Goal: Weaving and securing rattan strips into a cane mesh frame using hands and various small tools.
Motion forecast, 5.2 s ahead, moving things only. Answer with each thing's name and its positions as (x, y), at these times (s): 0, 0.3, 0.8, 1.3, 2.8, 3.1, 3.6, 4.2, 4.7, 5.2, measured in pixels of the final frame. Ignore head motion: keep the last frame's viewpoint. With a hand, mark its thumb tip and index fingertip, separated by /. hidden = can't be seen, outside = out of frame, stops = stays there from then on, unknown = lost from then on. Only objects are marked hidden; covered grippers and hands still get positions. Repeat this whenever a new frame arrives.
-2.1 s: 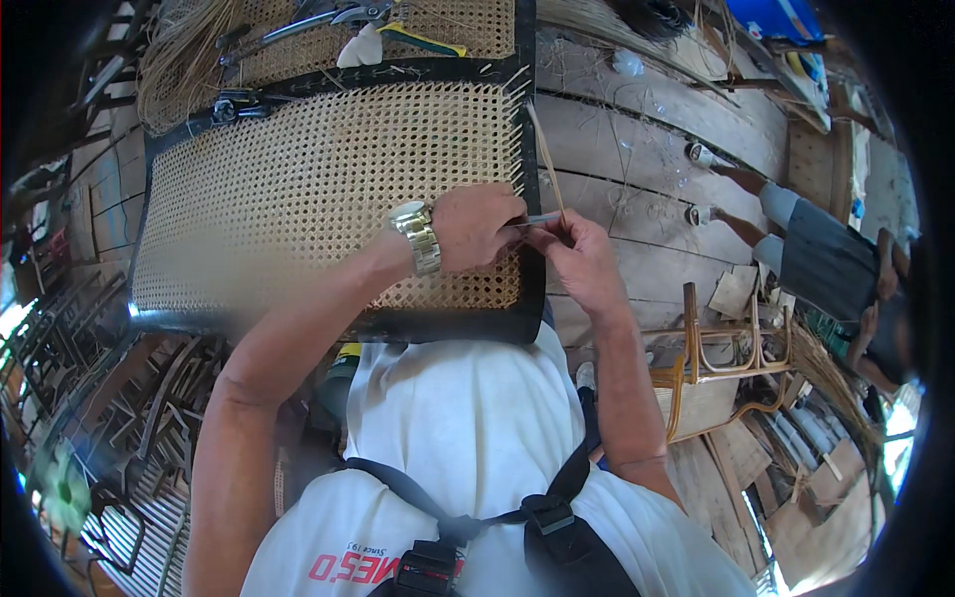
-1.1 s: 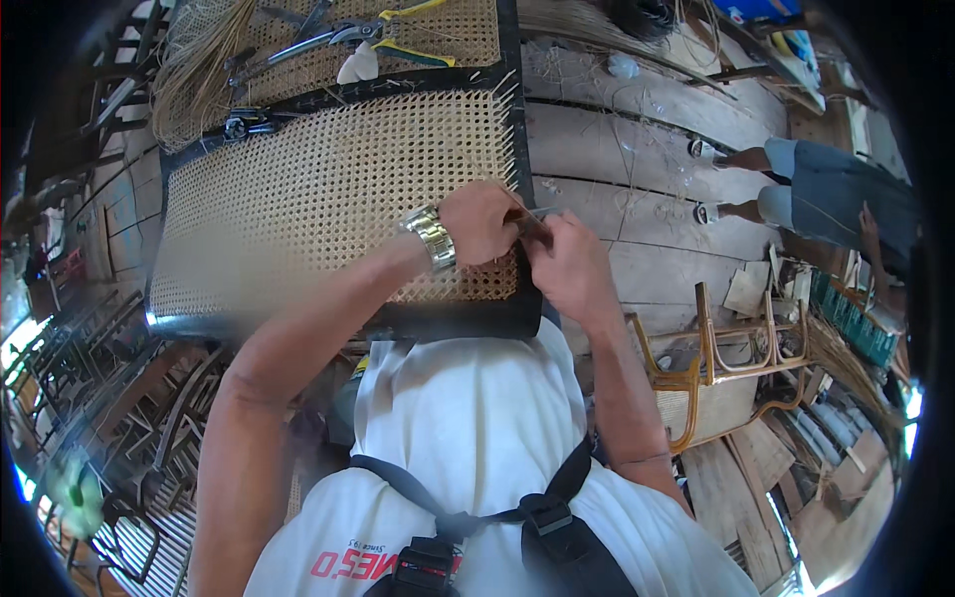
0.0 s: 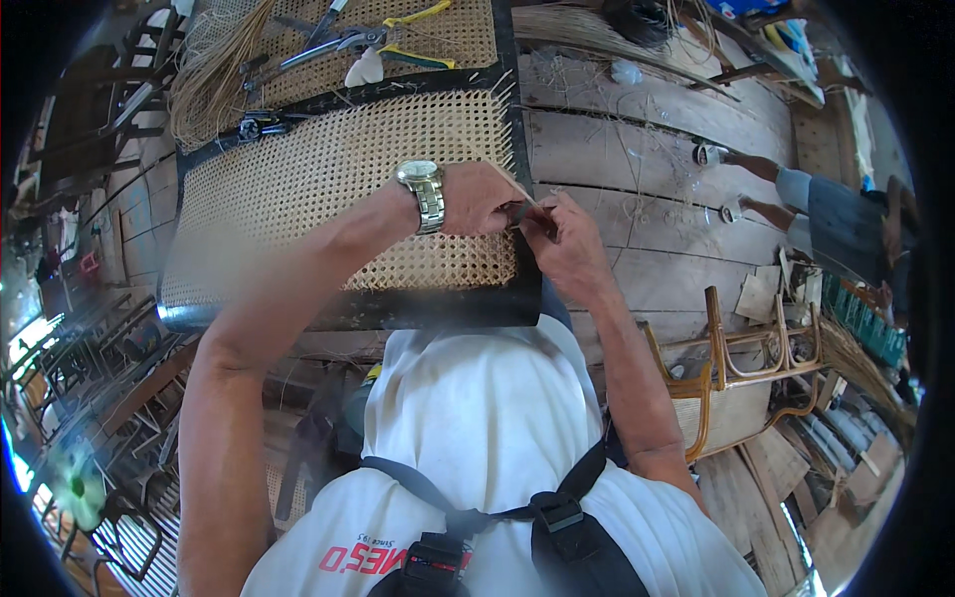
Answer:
small metal knife: (518, 212) (520, 213) hidden hidden (444, 125) (547, 204) (577, 219) (560, 231) (546, 234) (528, 229)
thin rattan strip: (516, 187) (560, 158) (560, 159) (525, 143) (578, 126) (538, 146) (576, 188) (519, 201) (494, 228) (518, 267)
left hand: (499, 217)/(506, 211) (505, 212)/(509, 208) (525, 199)/(522, 195) (515, 201)/(508, 198) (464, 148)/(479, 156) (555, 218)/(584, 214) (512, 212)/(504, 205) (500, 217)/(510, 204) (499, 218)/(508, 206) (494, 223)/(504, 214)
right hand: (529, 226)/(531, 220) (532, 219)/(531, 224) (543, 194)/(545, 193) (528, 200)/(537, 180) (568, 189)/(580, 172) (556, 251)/(539, 246) (584, 247)/(566, 233) (572, 247)/(572, 229) (555, 250)/(556, 230) (553, 258)/(544, 232)

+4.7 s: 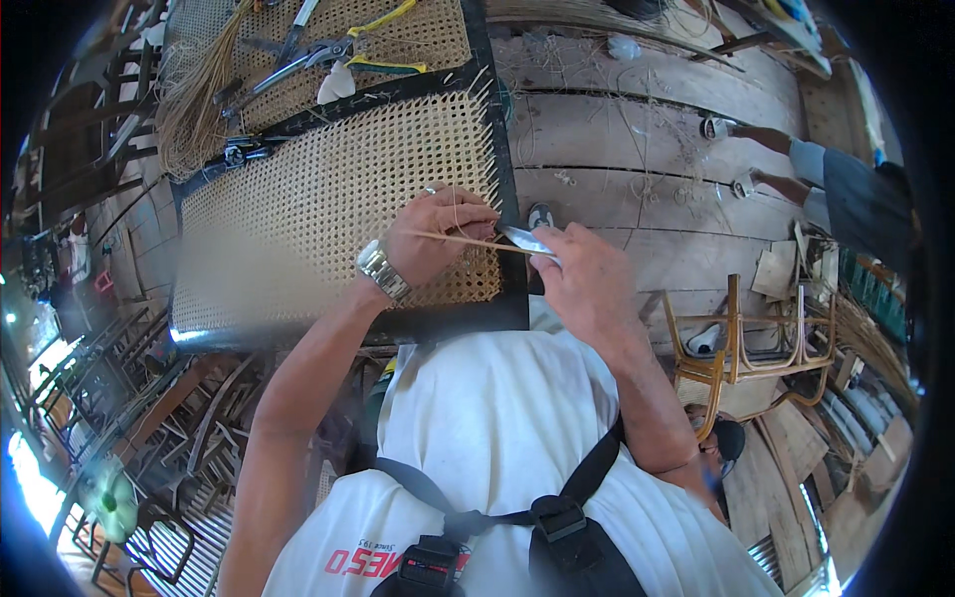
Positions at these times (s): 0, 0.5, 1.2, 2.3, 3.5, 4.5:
small metal knife: (531, 243) (511, 241) (602, 220) (470, 259) hidden hidden
thin rattan strip: (477, 242) (503, 281) hidden hidden (609, 351) (688, 475)
left hand: (483, 229)/(492, 215) (478, 234)/(488, 224) (489, 227)/(481, 212) (455, 228)/(491, 231) outside outside
right hand: (542, 260)/(542, 238) (540, 269)/(528, 243) (617, 242)/(617, 219) (492, 280)/(487, 262) (595, 368)/(579, 365) (630, 339)/(615, 337)

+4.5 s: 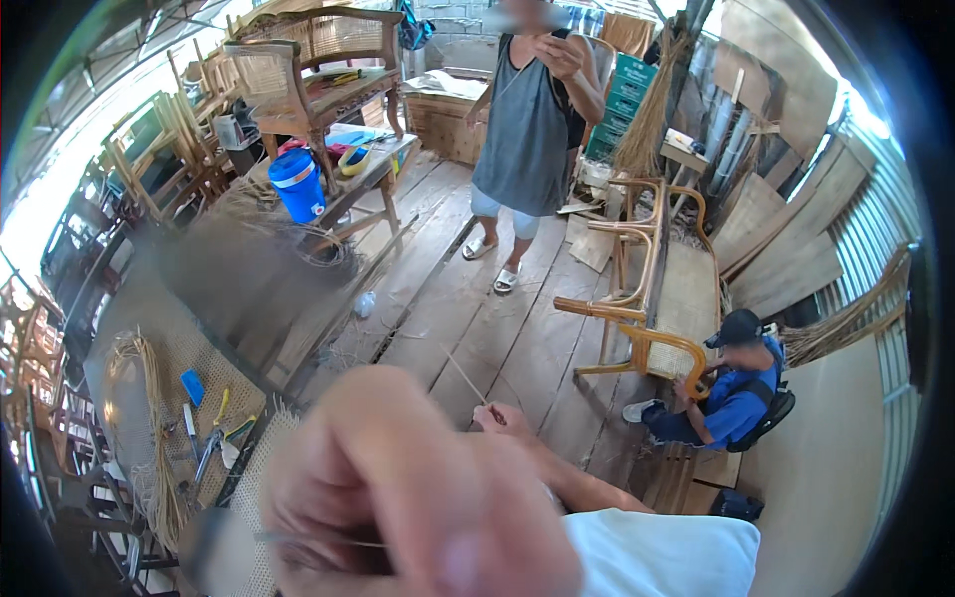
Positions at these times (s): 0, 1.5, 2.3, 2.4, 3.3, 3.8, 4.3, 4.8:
small metal knife: hidden (377, 454) hidden hidden (324, 465) (317, 470) (331, 475) (337, 501)
thin rattan strip: (469, 382) (415, 440) (410, 460) (405, 462) (377, 445) (358, 456) (347, 440) (438, 344)
left hand: (632, 536)/(693, 429) (401, 439)/(393, 433) (232, 442)/(236, 446) (298, 428)/(298, 427) (348, 438)/(346, 434) (340, 454)/(345, 449) (349, 454)/(358, 452) outside
right hand: (476, 411)/(479, 423) (435, 424)/(431, 431) (548, 446)/(553, 442) (502, 431)/(505, 423) (401, 449)/(400, 453) (373, 463)/(376, 467) (364, 453)/(363, 456) (445, 350)/(446, 351)

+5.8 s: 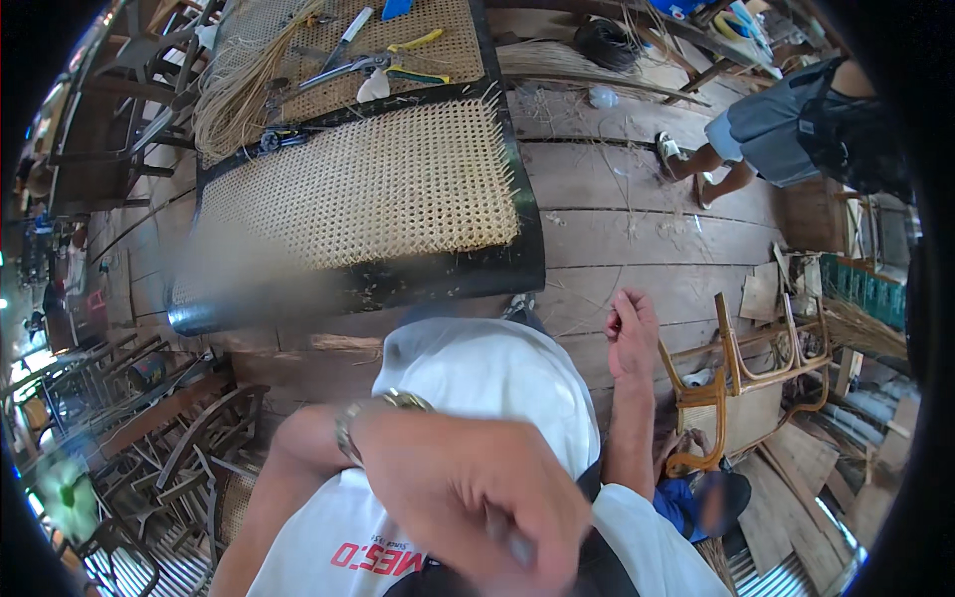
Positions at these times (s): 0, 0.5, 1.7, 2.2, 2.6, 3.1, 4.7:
small metal knife: (510, 537) hidden (484, 197) (393, 161) (477, 207) (488, 198) (480, 202)
thin rattan strip: (618, 281) (598, 252) (517, 200) (534, 183) (510, 210) (511, 205) (495, 201)
left hand: outside (518, 202)/(499, 201) (476, 191)/(463, 198) (395, 160)/(383, 170) (468, 199)/(453, 208) (459, 194)/(450, 198) (480, 197)/(461, 199)
right hand: (621, 292)/(621, 293) (589, 272)/(588, 272) (537, 198)/(544, 208) (549, 188)/(550, 197) (531, 204)/(536, 214) (530, 202)/(537, 210) (517, 199)/(521, 203)

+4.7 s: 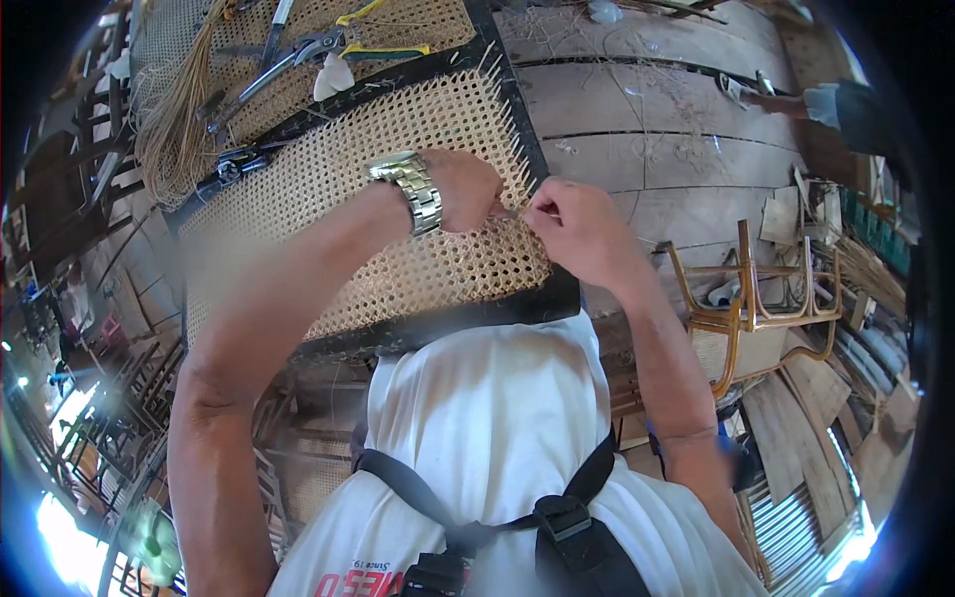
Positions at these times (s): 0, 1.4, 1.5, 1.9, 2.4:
small metal knife: (497, 212) (433, 148) (410, 135) (486, 195) hidden
thin rattan strip: (516, 213) (480, 184) (460, 174) (512, 201) (533, 204)
left hand: (498, 211)/(473, 206) (452, 162)/(429, 162) (435, 160)/(409, 161) (483, 189)/(460, 198) (476, 209)/(473, 195)
right hand: (542, 212)/(547, 212) (520, 189)/(527, 169) (484, 183)/(483, 171) (529, 200)/(541, 207) (558, 200)/(566, 205)

